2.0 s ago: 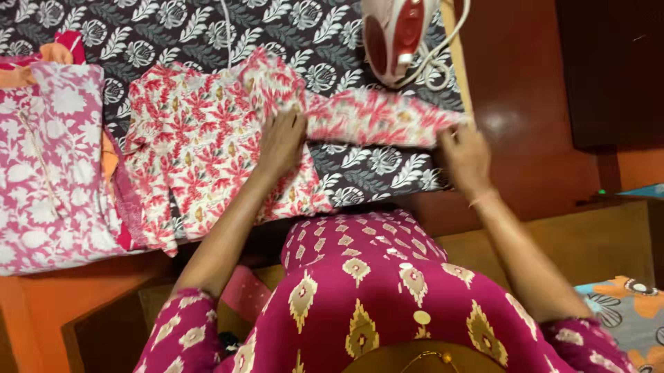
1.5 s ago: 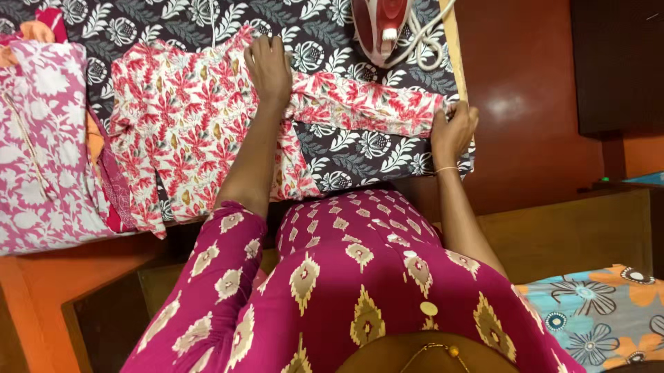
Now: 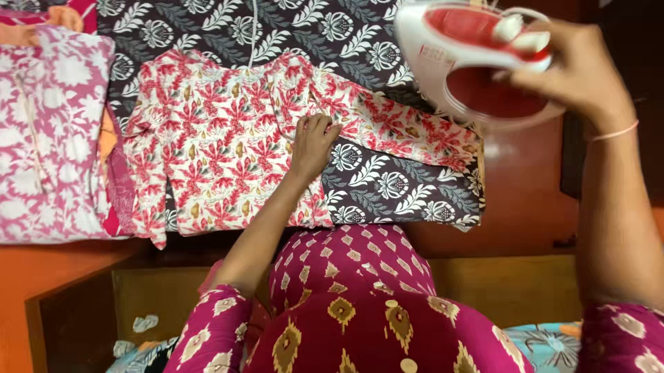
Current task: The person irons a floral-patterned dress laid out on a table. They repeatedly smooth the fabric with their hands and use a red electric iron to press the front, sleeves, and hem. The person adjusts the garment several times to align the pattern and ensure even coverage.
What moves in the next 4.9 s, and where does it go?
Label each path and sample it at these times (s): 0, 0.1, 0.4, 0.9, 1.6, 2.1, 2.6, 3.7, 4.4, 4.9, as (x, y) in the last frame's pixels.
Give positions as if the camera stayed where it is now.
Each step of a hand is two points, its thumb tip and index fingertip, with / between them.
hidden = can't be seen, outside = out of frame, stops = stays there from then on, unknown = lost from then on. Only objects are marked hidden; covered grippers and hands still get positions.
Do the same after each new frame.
red and white floral dress: (244, 143) (244, 143) (244, 143) (244, 143) (244, 143) (238, 128) (229, 125) (223, 128) (217, 136) (215, 120)
red and white electric iron: (479, 64) (452, 109) (458, 139) (408, 114) (390, 98) (409, 112) (367, 90) (351, 86) (372, 97) (373, 104)
left hand: (327, 134)/(338, 126) (330, 132)/(333, 127) (319, 111)/(313, 105) (285, 52)/(269, 40) (275, 48)/(258, 55) (289, 88)/(282, 97) (272, 91)/(269, 99) (268, 92)/(263, 94) (269, 100)/(264, 103) (272, 46)/(242, 38)
right hand: (503, 76)/(510, 47) (468, 112)/(478, 83) (455, 140)/(464, 119) (390, 112)/(411, 97) (365, 96)/(385, 76) (390, 113)/(405, 91) (344, 89)/(360, 69) (335, 92)/(344, 72) (339, 96)/(357, 79) (347, 103)/(364, 82)

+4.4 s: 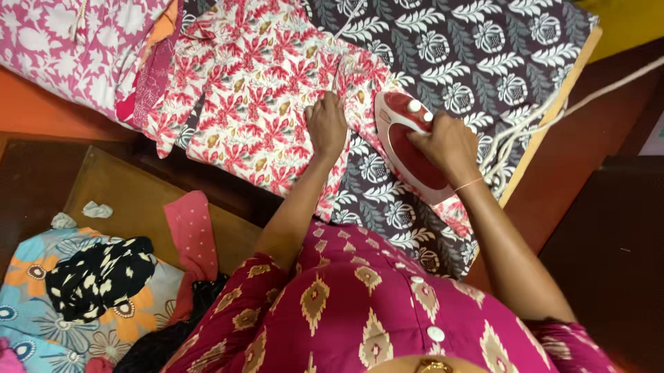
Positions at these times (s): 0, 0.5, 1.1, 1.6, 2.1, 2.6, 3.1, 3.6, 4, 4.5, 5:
red and white floral dress: (274, 104) (284, 90) (284, 90) (284, 86) (309, 110) stops
red and white electric iron: (415, 143) (415, 143) (424, 96) (403, 88) (476, 207) (480, 163) (479, 193) (450, 126) (511, 208) (504, 36) (540, 20)
left hand: (340, 100)/(334, 99) (373, 57)/(352, 34) (382, 52)/(371, 44) (365, 25)/(355, 24) (412, 86)/(398, 60) (412, 97)/(400, 72) (396, 88)/(397, 63) (385, 80)/(390, 61) (390, 89)/(394, 65) (388, 125)/(383, 116) (373, 168)/(372, 161)
right hand: (411, 135)/(431, 129) (413, 144)/(435, 135) (425, 89)/(445, 88) (398, 73)/(416, 74) (473, 209)/(498, 199) (481, 159)/(505, 148) (477, 198)/(504, 186) (445, 121)/(466, 113) (507, 210)/(530, 198) (515, 19)/(543, 1) (514, 51)/(552, 41)

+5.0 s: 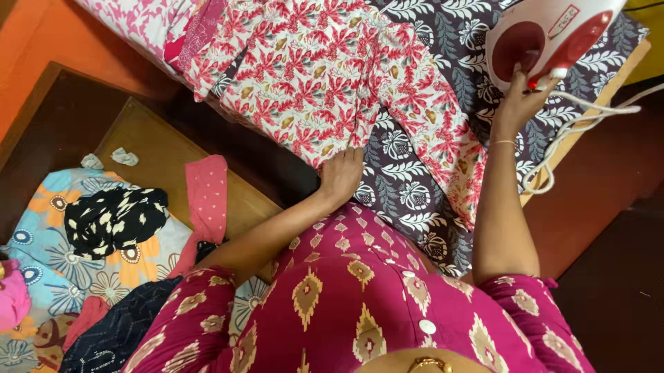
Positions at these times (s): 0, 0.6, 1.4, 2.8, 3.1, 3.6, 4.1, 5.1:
red and white floral dress: (311, 81) (313, 84) (343, 117) stops
red and white electric iron: (548, 44) (535, 43) (535, 43) (318, 56) (277, 95) (321, 61) (323, 52) (327, 107)
left hand: (354, 165)/(354, 158) (351, 165)/(357, 155) (350, 154)/(344, 159) outside outside outside outside outside
right hand: (519, 72)/(561, 68) (509, 141)/(517, 144) (503, 89)/(534, 84) (326, 47)/(350, 56) (292, 99)/(316, 110) (333, 43)/(355, 60) (334, 32)/(364, 41) (340, 100)/(363, 115)

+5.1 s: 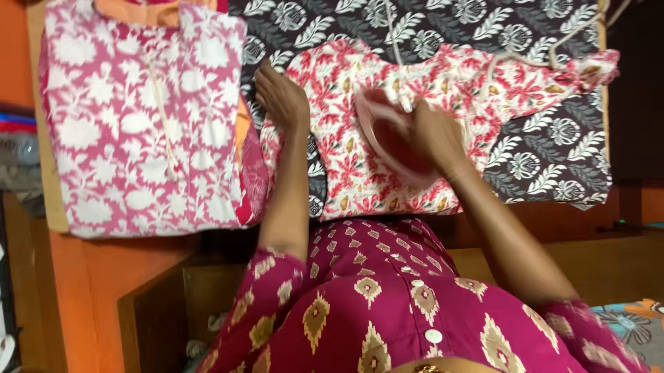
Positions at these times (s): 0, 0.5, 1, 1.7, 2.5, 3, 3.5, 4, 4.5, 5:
red and white floral dress: (389, 140) (389, 140) (389, 140) (389, 140) (389, 140) (389, 140) (389, 140) (389, 140) (377, 138) (375, 161)
red and white electric iron: (396, 135) (470, 82) (489, 106) (477, 102) (484, 107) (495, 40) outside outside (509, 56) (509, 56)
left hand: (291, 77)/(273, 60) (377, 87)/(350, 67) (375, 87)/(351, 65) (487, 56)/(483, 39) (361, 82)/(346, 60) (365, 94)/(347, 72) (358, 100)/(341, 77) (343, 66)/(329, 42) (349, 63)/(348, 55) (314, 135)/(313, 131)
right hand: (393, 121)/(419, 117) (458, 69)/(486, 67) (473, 108)/(498, 120) (463, 124)/(483, 142) (467, 114)/(493, 126) (487, 23)/(517, 23) outside (561, 30)/(601, 12) (370, 77)/(377, 41) (402, 81)/(400, 84)

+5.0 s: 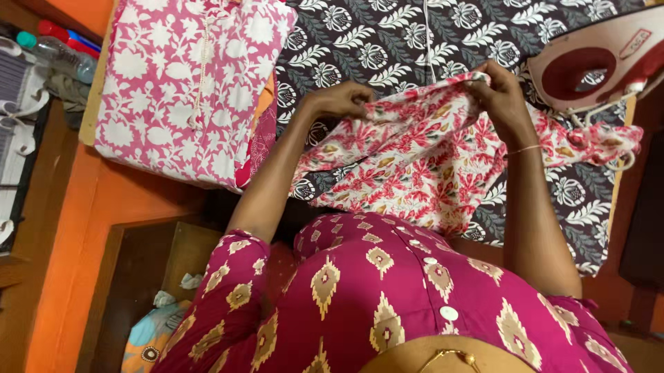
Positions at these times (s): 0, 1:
red and white floral dress: (420, 155) (437, 166)
left hand: (368, 116)/(367, 113) (316, 92)/(311, 91)
right hand: (472, 82)/(470, 84) (473, 120)/(478, 109)

